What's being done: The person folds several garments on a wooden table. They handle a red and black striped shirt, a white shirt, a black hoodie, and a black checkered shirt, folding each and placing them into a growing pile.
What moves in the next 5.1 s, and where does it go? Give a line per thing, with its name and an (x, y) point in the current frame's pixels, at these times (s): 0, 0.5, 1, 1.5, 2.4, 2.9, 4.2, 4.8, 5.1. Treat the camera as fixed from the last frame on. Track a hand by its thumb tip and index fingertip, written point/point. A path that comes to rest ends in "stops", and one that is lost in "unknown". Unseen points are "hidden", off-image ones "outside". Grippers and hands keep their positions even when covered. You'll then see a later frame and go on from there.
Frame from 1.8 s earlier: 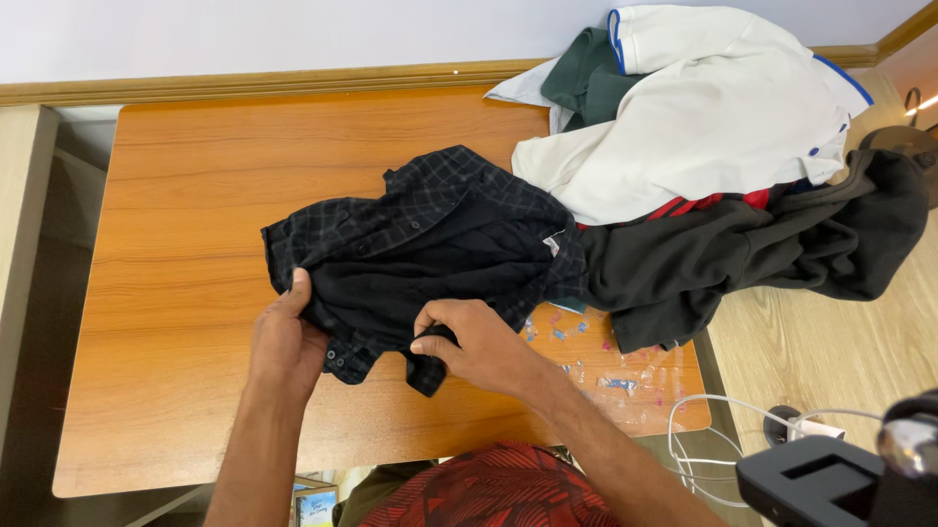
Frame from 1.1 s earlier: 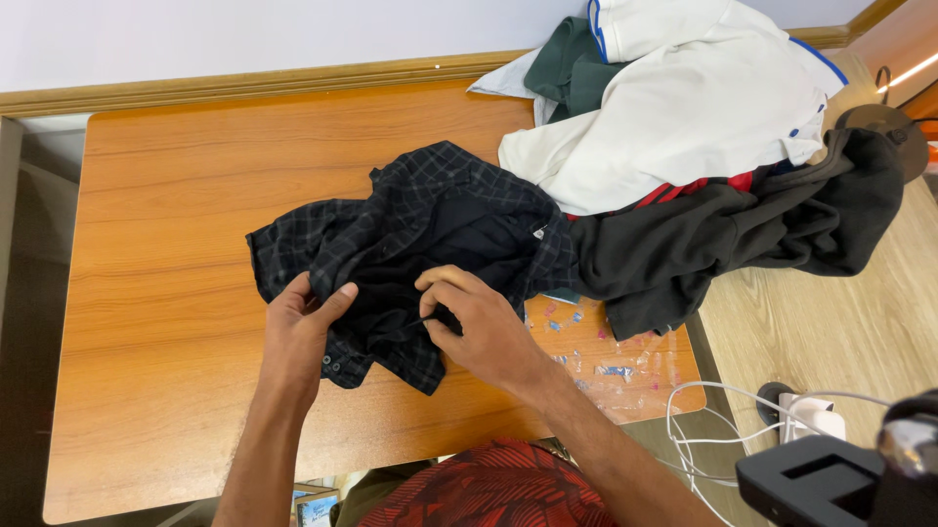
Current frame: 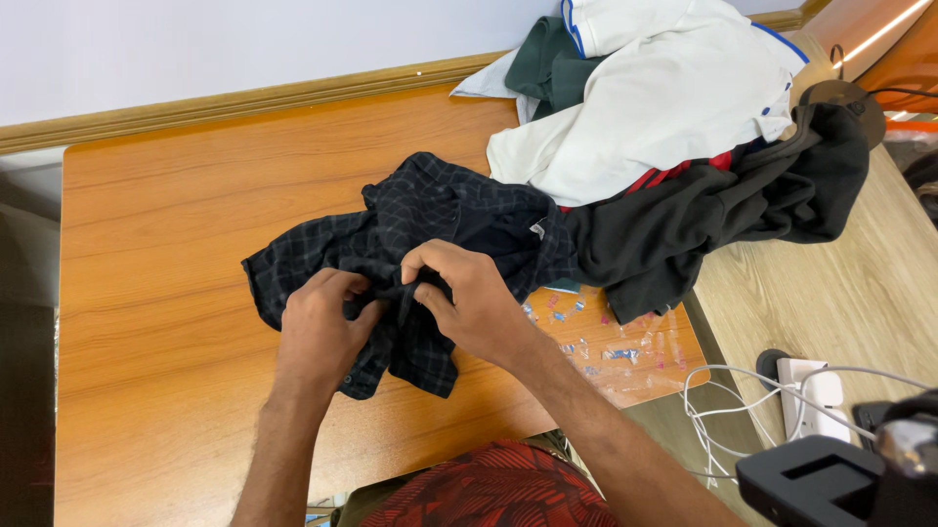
black checkered shirt: (413, 261) (416, 256) (424, 256) (431, 250) stops
left hand: (380, 305)/(367, 284) (304, 270)/(333, 257) (330, 280)/(348, 285) (394, 284)/(408, 292) (429, 283)/(439, 301) (442, 292)/(441, 309) (434, 302)/(432, 306) (453, 323)/(451, 309) (452, 317)/(448, 306)
right hand: (417, 292)/(413, 277) (436, 292)/(431, 279) (437, 302)/(436, 292) (445, 296)/(438, 289) (454, 292)/(451, 289) (457, 302)/(451, 289) (452, 323)/(454, 312) (462, 319)/(465, 311) (460, 313)/(462, 309)

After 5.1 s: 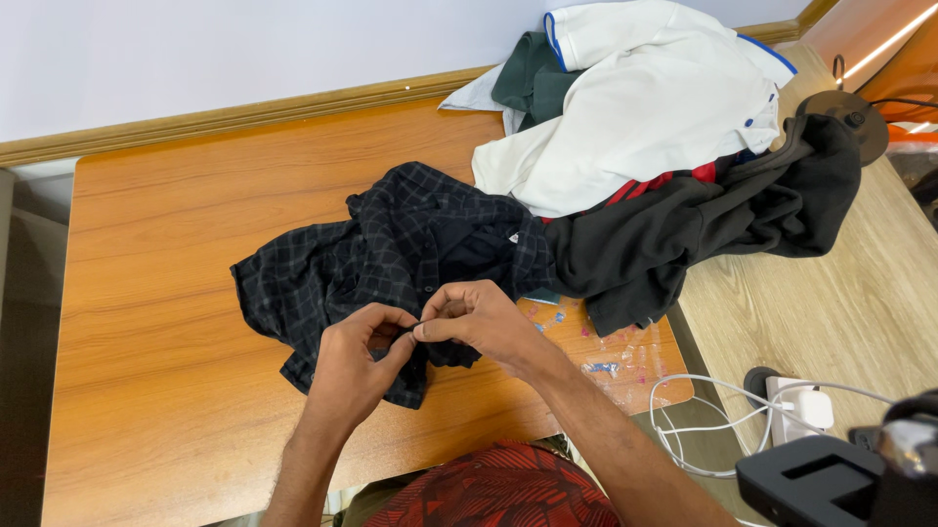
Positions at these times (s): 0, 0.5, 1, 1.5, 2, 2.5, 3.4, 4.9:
left hand: (415, 335)/(413, 324) (424, 339)/(412, 322) (432, 321)/(422, 319) (428, 321)/(417, 319) (421, 315)/(415, 307) (405, 309)/(402, 314) (381, 312)/(382, 291) (388, 301)/(395, 311)
right hand: (420, 332)/(424, 328) (425, 322)/(427, 325) (428, 302)/(428, 307) (427, 302)/(428, 308) (432, 294)/(444, 293) (417, 301)/(413, 297) (404, 335)/(395, 317) (412, 308)/(407, 291)

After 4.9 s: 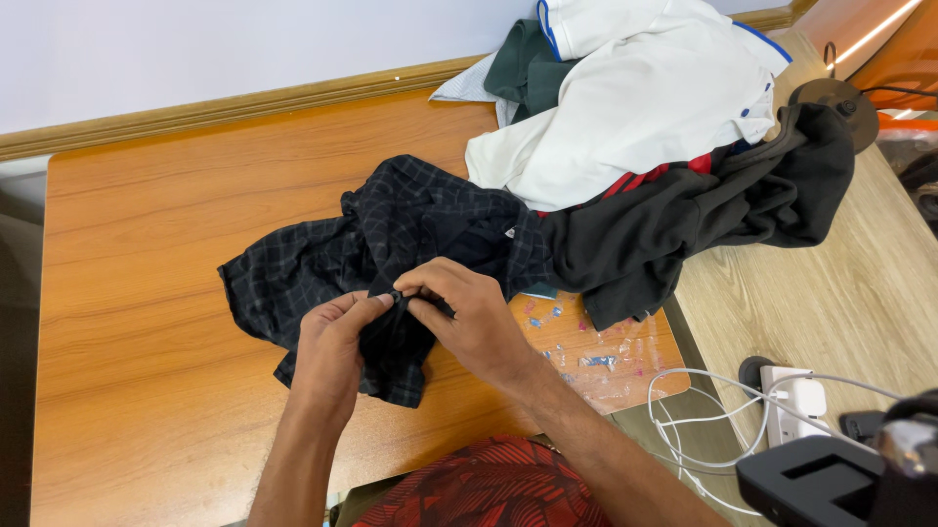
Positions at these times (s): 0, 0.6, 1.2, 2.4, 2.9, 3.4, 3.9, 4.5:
left hand: (383, 298)/(390, 308) (399, 319)/(381, 298) (391, 308)/(393, 313) (409, 317)/(405, 316) (391, 315)/(395, 322) (394, 320)/(397, 326) (389, 306)/(398, 312) (389, 315)/(402, 319)
right hand: (408, 304)/(402, 287) (412, 319)/(410, 305) (402, 323)/(402, 313) (419, 300)/(420, 306) (403, 318)/(407, 316) (405, 325)/(411, 322) (401, 310)/(401, 314) (410, 317)/(405, 311)

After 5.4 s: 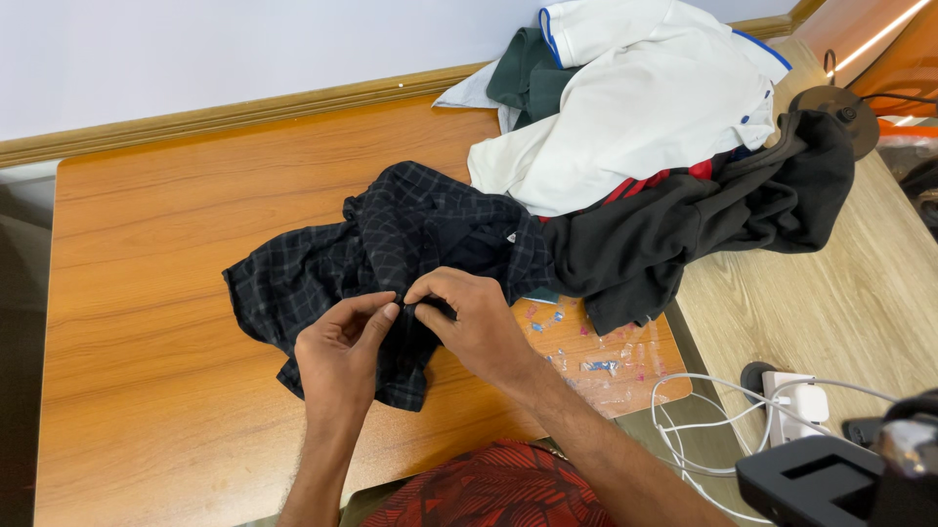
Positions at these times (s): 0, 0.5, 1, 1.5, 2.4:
left hand: (392, 309)/(392, 299) (401, 315)/(401, 303) (409, 326)/(405, 314) (408, 339)/(403, 327) (397, 319)/(398, 315)
right hand: (415, 310)/(413, 298) (418, 310)/(416, 297) (417, 319)/(415, 308) (414, 331)/(409, 313) (412, 320)/(408, 315)

